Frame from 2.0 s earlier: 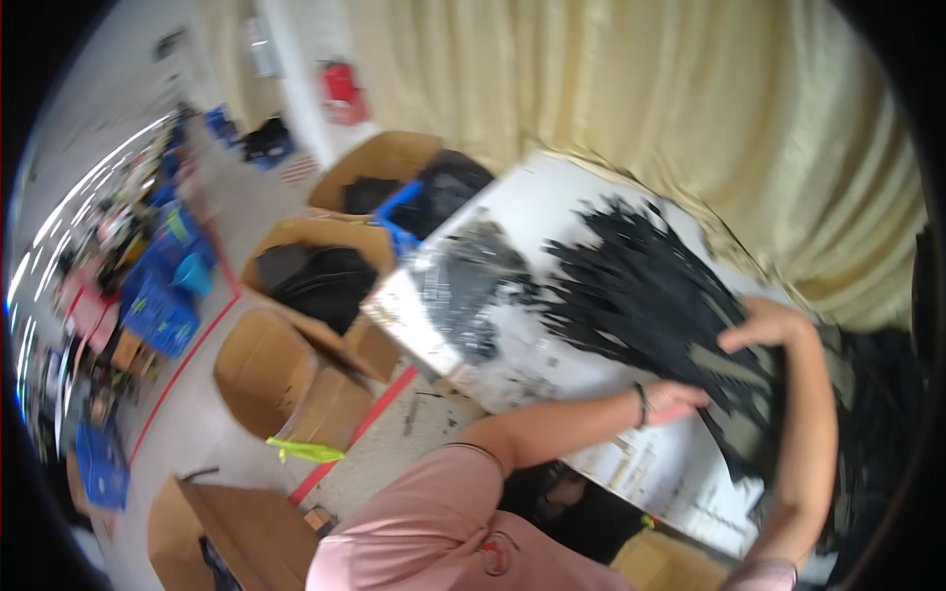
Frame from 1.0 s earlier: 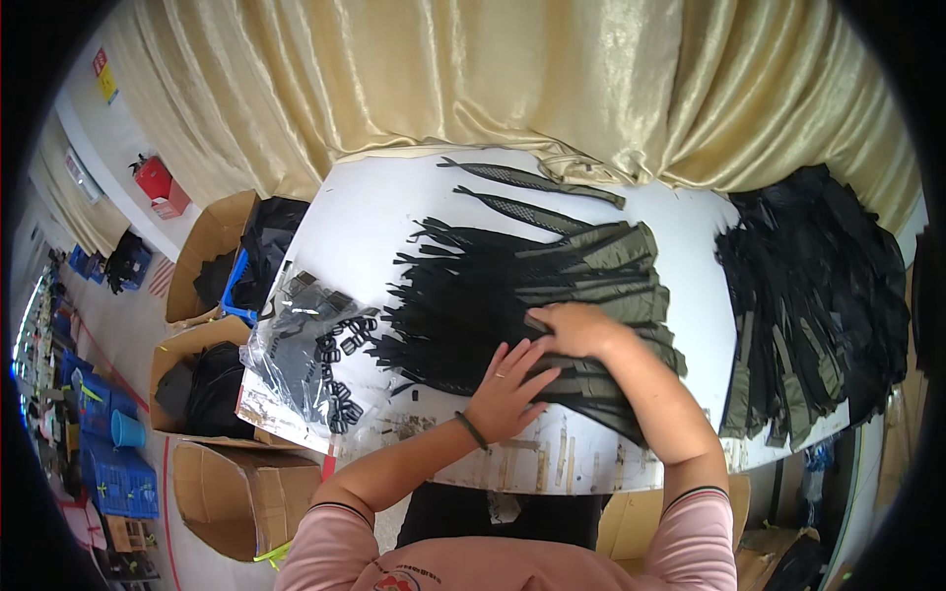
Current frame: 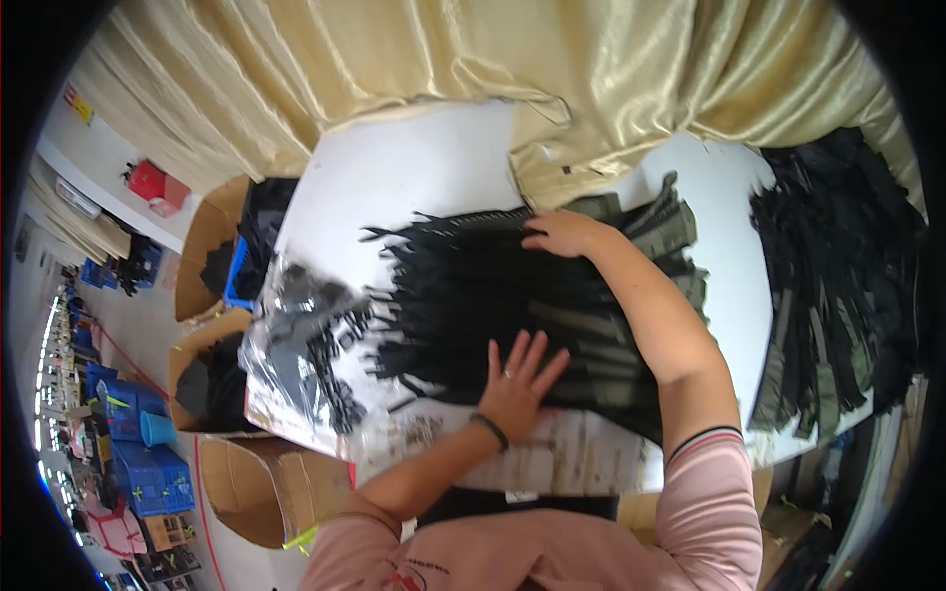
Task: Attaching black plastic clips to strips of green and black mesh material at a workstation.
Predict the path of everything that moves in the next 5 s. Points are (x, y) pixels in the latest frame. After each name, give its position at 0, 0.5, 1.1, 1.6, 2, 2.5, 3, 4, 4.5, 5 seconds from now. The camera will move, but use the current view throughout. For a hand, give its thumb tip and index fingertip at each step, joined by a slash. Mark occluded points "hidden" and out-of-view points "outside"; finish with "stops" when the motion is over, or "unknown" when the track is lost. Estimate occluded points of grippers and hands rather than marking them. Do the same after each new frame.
bundle of green and black mesh strips: (529, 313) (541, 312) (546, 303) stops
clear plastic bag of black clips: (303, 347) (303, 347) (303, 347) (294, 343) (286, 373) stops
green and black mesh strip: hidden hidden hidden hidden hidden (565, 449) (584, 454) (586, 456) (597, 446) (601, 443)
left hand: (558, 416)/(568, 359) (519, 445)/(526, 403) (273, 314)/(239, 299) (238, 320)/(238, 313) (293, 377)/(296, 366) (451, 389)/(469, 381) (440, 432)/(436, 420) (456, 444)/(454, 438) (380, 372)/(372, 359) (376, 380)/(363, 371)
right hand: (525, 250)/(525, 228) (570, 448)/(583, 406) (541, 453)/(539, 423) (396, 464)/(369, 435) (510, 406)/(506, 383) (582, 465)/(569, 458) (545, 466)/(549, 449) (461, 456)/(460, 449) (467, 446)/(466, 441) (467, 442)/(465, 434)

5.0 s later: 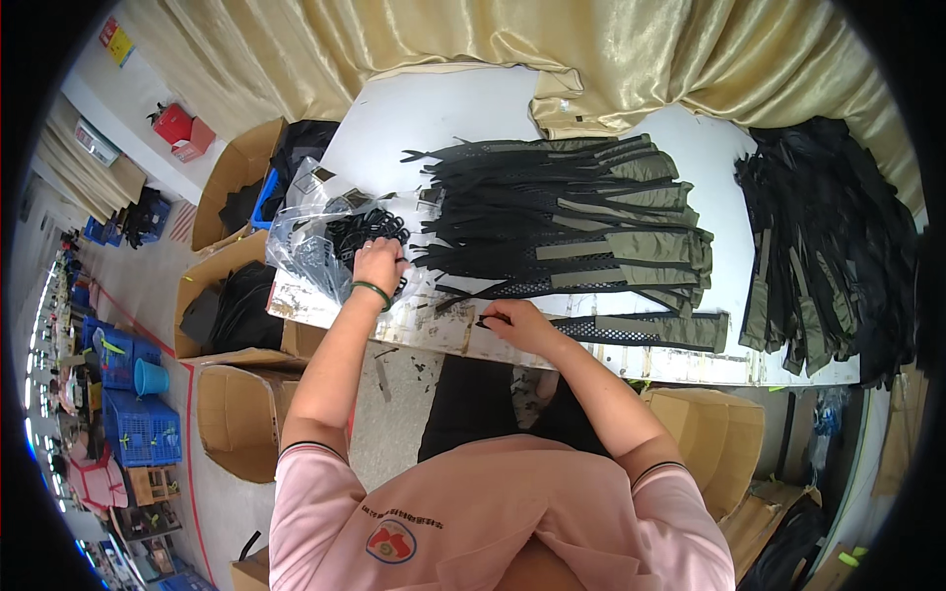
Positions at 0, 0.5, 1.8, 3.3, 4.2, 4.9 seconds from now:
green and black mesh strip: (610, 328) (608, 342) (602, 341) (608, 337) (613, 348) (624, 349)
black plastic clip: (399, 260) (481, 322) (497, 330) (520, 311) (539, 319) (542, 338)
left hand: (408, 268)/(398, 257) (477, 327)/(481, 310) (490, 328)/(505, 310) (515, 312)/(513, 313) (540, 348)/(532, 336) (544, 355)/(546, 341)
right hand: (490, 323)/(487, 318) (504, 324)/(496, 327) (505, 335)/(513, 315) (535, 335)/(527, 327) (545, 339)/(559, 322) (550, 322)/(551, 329)

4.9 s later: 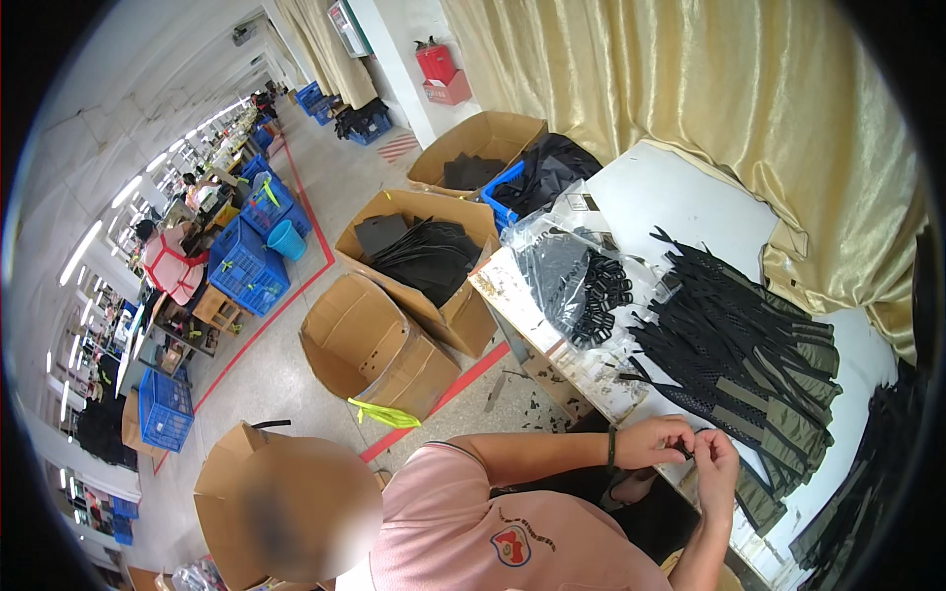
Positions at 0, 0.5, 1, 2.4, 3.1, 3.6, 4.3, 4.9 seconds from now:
green and black mesh strip: (746, 488) (637, 499) (642, 508) stops
green and black mesh strip: (730, 421) (730, 421) (735, 419) (720, 481) (727, 491) (728, 490) (732, 481) (734, 477)
black plastic clip: (687, 448) (570, 436) hidden hidden hidden hidden hidden hidden
black plastic clip: hidden hidden hidden (603, 313) (659, 410) (669, 412) (670, 420) (674, 432)
left hand: (679, 462)/(688, 452) (576, 438)/(575, 428) (611, 438)/(613, 437) (608, 318)/(607, 309) (658, 410)/(666, 402) (656, 419)/(663, 412) (670, 413)/(668, 413) (669, 429)/(673, 424)
right hand: (700, 439)/(697, 445) (644, 528)/(651, 521) (761, 449)/(763, 441) (652, 414)/(651, 406) (669, 424)/(659, 423) (676, 425)/(669, 424) (668, 441)/(675, 434) (670, 445)/(684, 436)

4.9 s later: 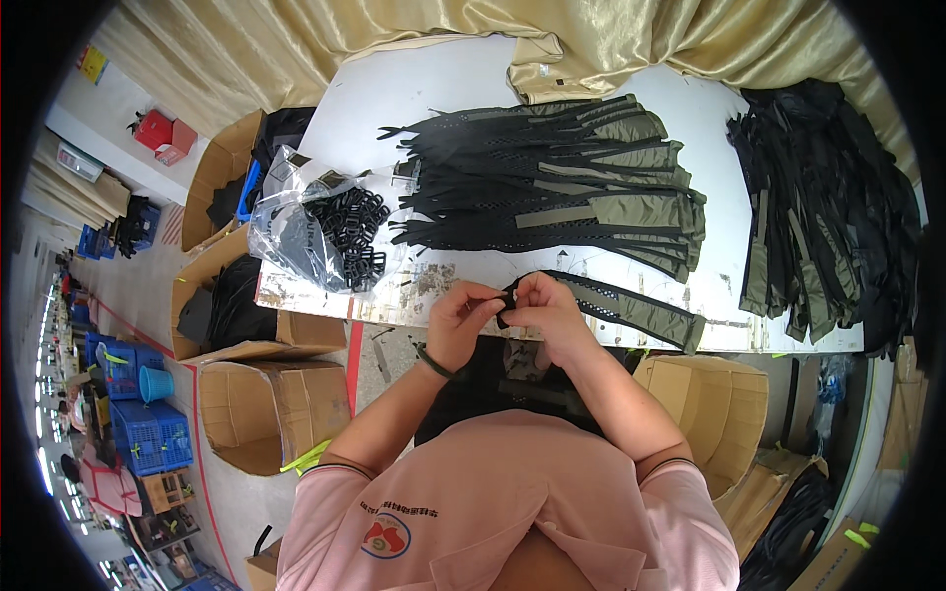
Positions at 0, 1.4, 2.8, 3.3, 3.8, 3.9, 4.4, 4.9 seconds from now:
green and black mesh strip: (606, 301) (611, 307) (512, 376) stops
green and black mesh strip: hidden hidden (589, 313) (590, 324) (603, 337) stops
black plastic clip: (506, 301) (511, 324) (403, 350) (403, 350) hidden hidden hidden hidden
black plastic clip: hidden hidden (379, 260) (425, 266) (465, 288) (465, 287) (473, 289) (478, 290)
left hand: (496, 304)/(495, 297) (514, 349)/(509, 327) (383, 271)/(376, 257) (430, 275)/(426, 270) (458, 298)/(458, 281) (458, 301)/(458, 282) (467, 304)/(462, 292) (469, 307)/(469, 294)
right hand: (508, 318)/(518, 299) (516, 294)/(514, 294) (474, 294)/(466, 283) (465, 285)/(459, 280) (480, 292)/(474, 303) (481, 292)/(474, 302) (483, 299)/(478, 299) (487, 298)/(482, 301)

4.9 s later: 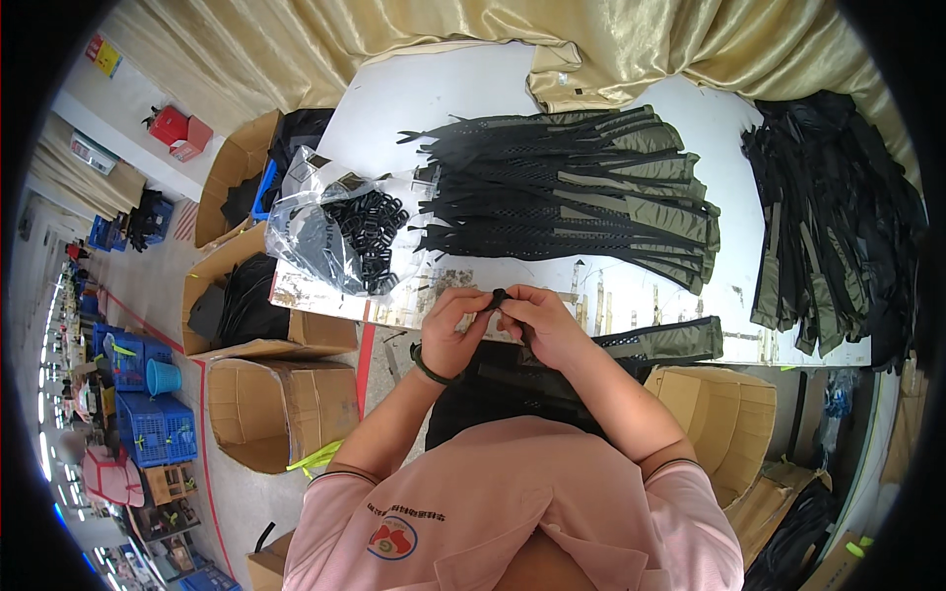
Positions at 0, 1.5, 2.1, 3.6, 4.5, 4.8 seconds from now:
green and black mesh strip: (616, 347) (622, 346) (619, 330) (533, 377) stops
green and black mesh strip: hidden hidden hidden (585, 285) (596, 327) (598, 325)
left hand: (487, 313)/(488, 300) (490, 301)/(497, 299) (503, 308)/(499, 303) (501, 353)/(503, 335) (487, 315)/(498, 318) (478, 307)/(476, 271)
right hand: (506, 305)/(501, 308) (512, 325)/(507, 319) (511, 327)/(528, 313) (622, 309)/(613, 299) (653, 355)/(645, 351) (650, 341)/(645, 338)

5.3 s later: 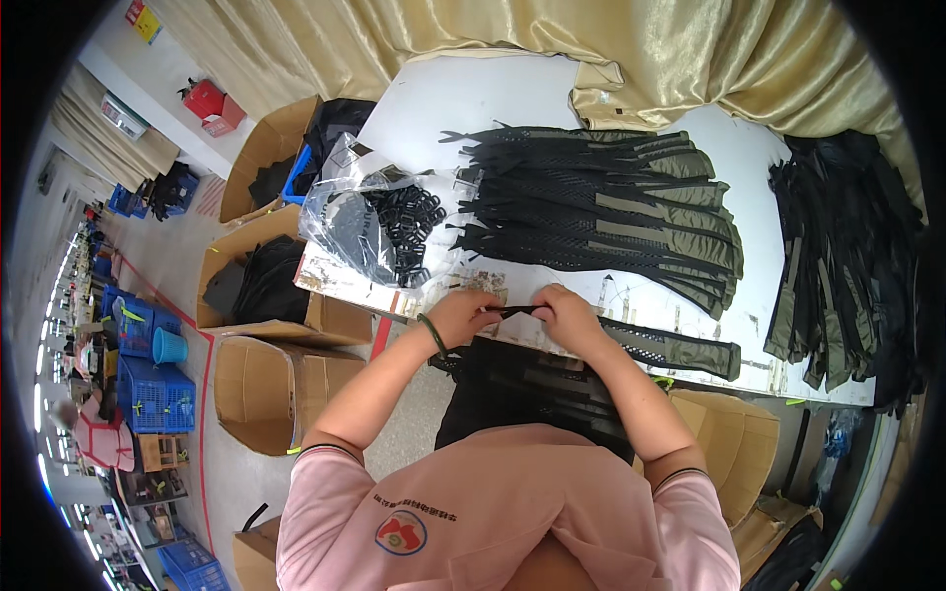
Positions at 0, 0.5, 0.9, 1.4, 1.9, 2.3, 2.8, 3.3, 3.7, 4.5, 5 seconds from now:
green and black mesh strip: (624, 337) (628, 338) (630, 344) (627, 348) (633, 347) (637, 353) (645, 355) (646, 356) (648, 355) (641, 338) (643, 343)
black plastic clip: hidden hidden hidden hidden (405, 253) (501, 288) (525, 318) (526, 320) (531, 325) (551, 312) (546, 330)
left hand: (495, 320)/(496, 308) (501, 317)/(504, 303) (500, 310)/(503, 304) (499, 309)/(499, 299) (411, 271)/(407, 254) (495, 295)/(495, 283) (518, 303)/(520, 311) (519, 307)/(519, 314) (526, 306)/(525, 314) (545, 323)/(541, 311) (544, 343)/(545, 325)
right hand: (539, 313)/(539, 306) (540, 315)/(538, 309) (512, 316)/(511, 304) (510, 317)/(508, 311) (523, 314)/(522, 310) (532, 310)/(527, 307) (542, 329)/(535, 325) (543, 334)/(541, 326) (543, 327)/(543, 320) (550, 325)/(561, 311) (553, 312)/(549, 313)

